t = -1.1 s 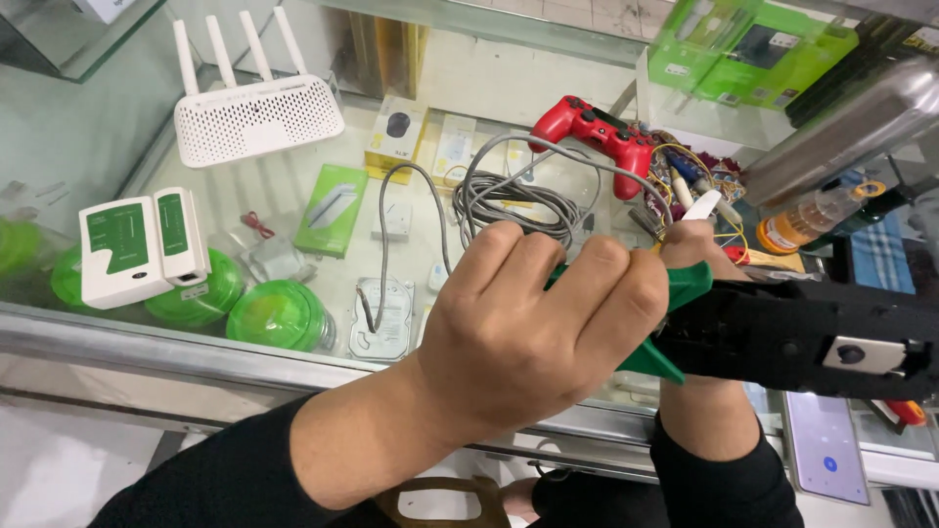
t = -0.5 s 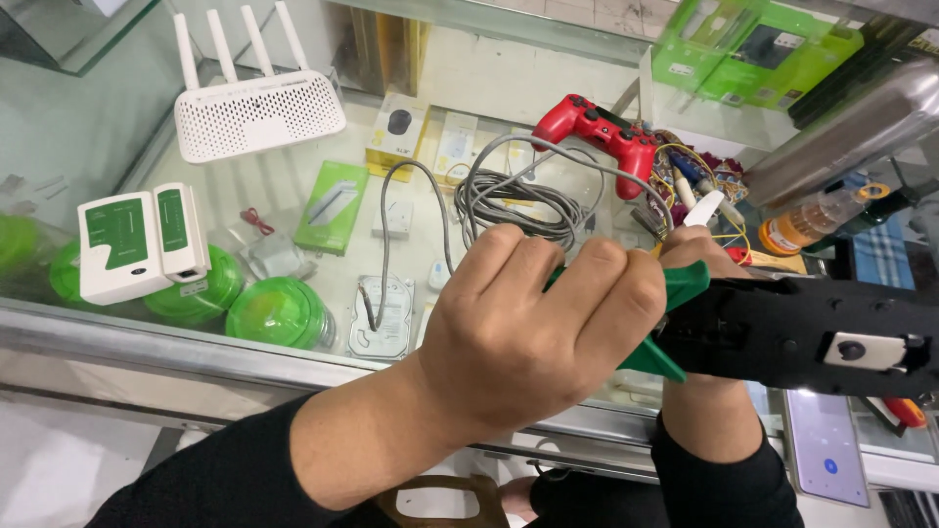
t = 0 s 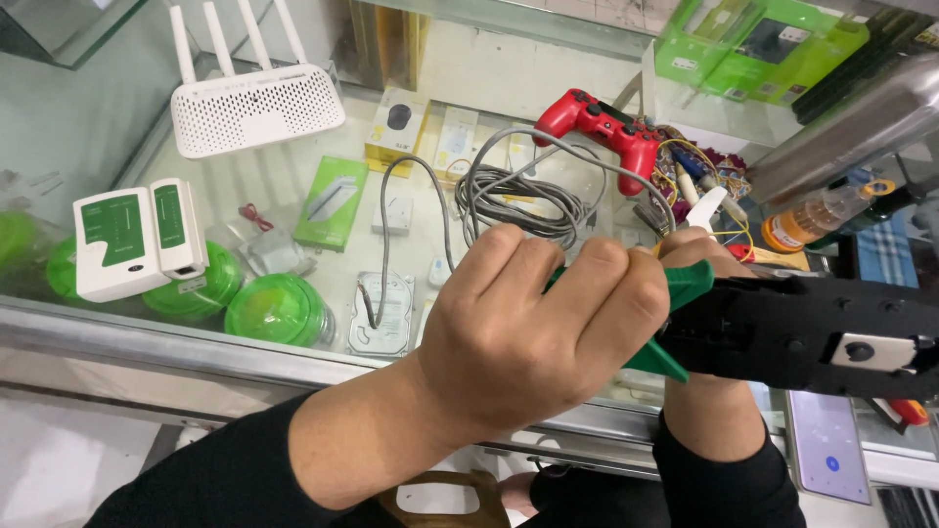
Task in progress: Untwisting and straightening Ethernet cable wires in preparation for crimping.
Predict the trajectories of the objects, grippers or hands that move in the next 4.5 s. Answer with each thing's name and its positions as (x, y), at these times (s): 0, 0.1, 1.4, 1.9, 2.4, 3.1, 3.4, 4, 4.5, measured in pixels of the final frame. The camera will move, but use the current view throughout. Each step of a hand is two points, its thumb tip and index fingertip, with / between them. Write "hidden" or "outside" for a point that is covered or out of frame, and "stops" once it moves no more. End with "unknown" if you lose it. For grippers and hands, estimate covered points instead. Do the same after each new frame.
black crimping tool with green handles: (714, 326) (715, 327) (693, 288) (460, 126) (358, 78) (362, 198) (356, 199) (347, 187) (347, 187)
coiled gray Ethernet cable: (514, 195) (514, 195) (510, 176) (552, 207) (555, 209) (543, 226) (538, 223) (548, 218) (545, 215)
left hand: (649, 254)/(621, 273) (655, 255)/(617, 280) (602, 228)/(600, 223) (449, 225)/(440, 194) (373, 166)/(298, 86) (372, 251)/(306, 188) (383, 246)/(306, 186) (456, 211)/(482, 191) (466, 234)/(457, 216)
right hand: (702, 243)/(697, 259) (706, 233)/(709, 252) (651, 273)/(680, 259) (701, 187)/(696, 182) (691, 189)/(753, 162) (714, 188)/(743, 166) (705, 176)/(716, 165) (690, 179)/(695, 166) (671, 176)/(670, 169)

